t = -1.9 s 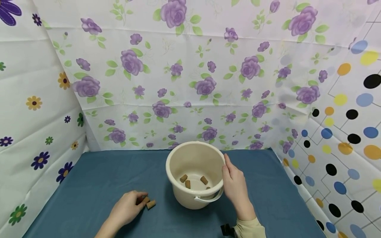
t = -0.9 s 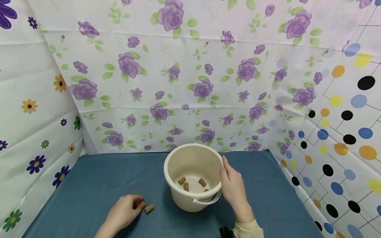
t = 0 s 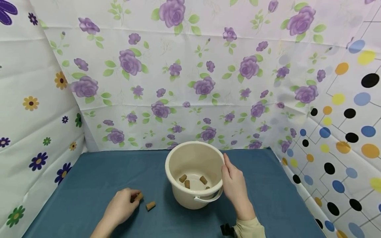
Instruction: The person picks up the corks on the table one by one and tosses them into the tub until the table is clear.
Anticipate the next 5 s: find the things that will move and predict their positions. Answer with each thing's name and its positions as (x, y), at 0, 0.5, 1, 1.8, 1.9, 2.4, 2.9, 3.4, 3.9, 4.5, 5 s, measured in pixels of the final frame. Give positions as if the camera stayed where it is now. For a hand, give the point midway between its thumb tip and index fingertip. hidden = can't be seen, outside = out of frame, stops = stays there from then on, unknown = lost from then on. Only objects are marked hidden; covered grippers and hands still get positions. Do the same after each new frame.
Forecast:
brown cork: (139, 197) (136, 192) (139, 192) (151, 177) (153, 174) (168, 164) (184, 165) (188, 167) (190, 168) (197, 182) (197, 182)
left hand: (141, 195) (138, 189) (141, 190) (153, 174) (154, 171) (166, 162) (182, 163) (187, 165) (189, 166) stops

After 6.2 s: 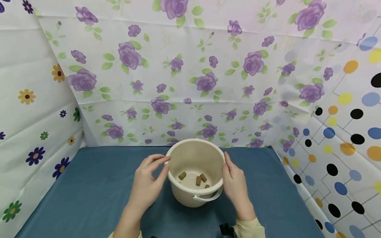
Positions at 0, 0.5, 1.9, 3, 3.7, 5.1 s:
brown cork: (147, 203) (147, 203) (149, 201) (150, 200) (150, 200) (147, 184)
left hand: (168, 161) (152, 186) (150, 202) (150, 202) (150, 202) (149, 181)

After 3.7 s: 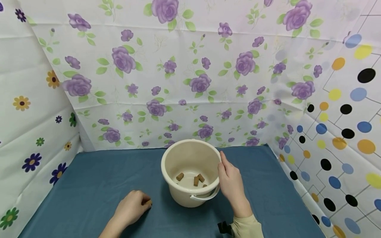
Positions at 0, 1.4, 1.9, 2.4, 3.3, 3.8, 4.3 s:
brown cork: (146, 201) (143, 185) (149, 178) (157, 169) (169, 162) (180, 162) (187, 164)
left hand: (148, 203) (146, 183) (152, 176) (159, 166) (171, 160) (182, 159) (188, 162)

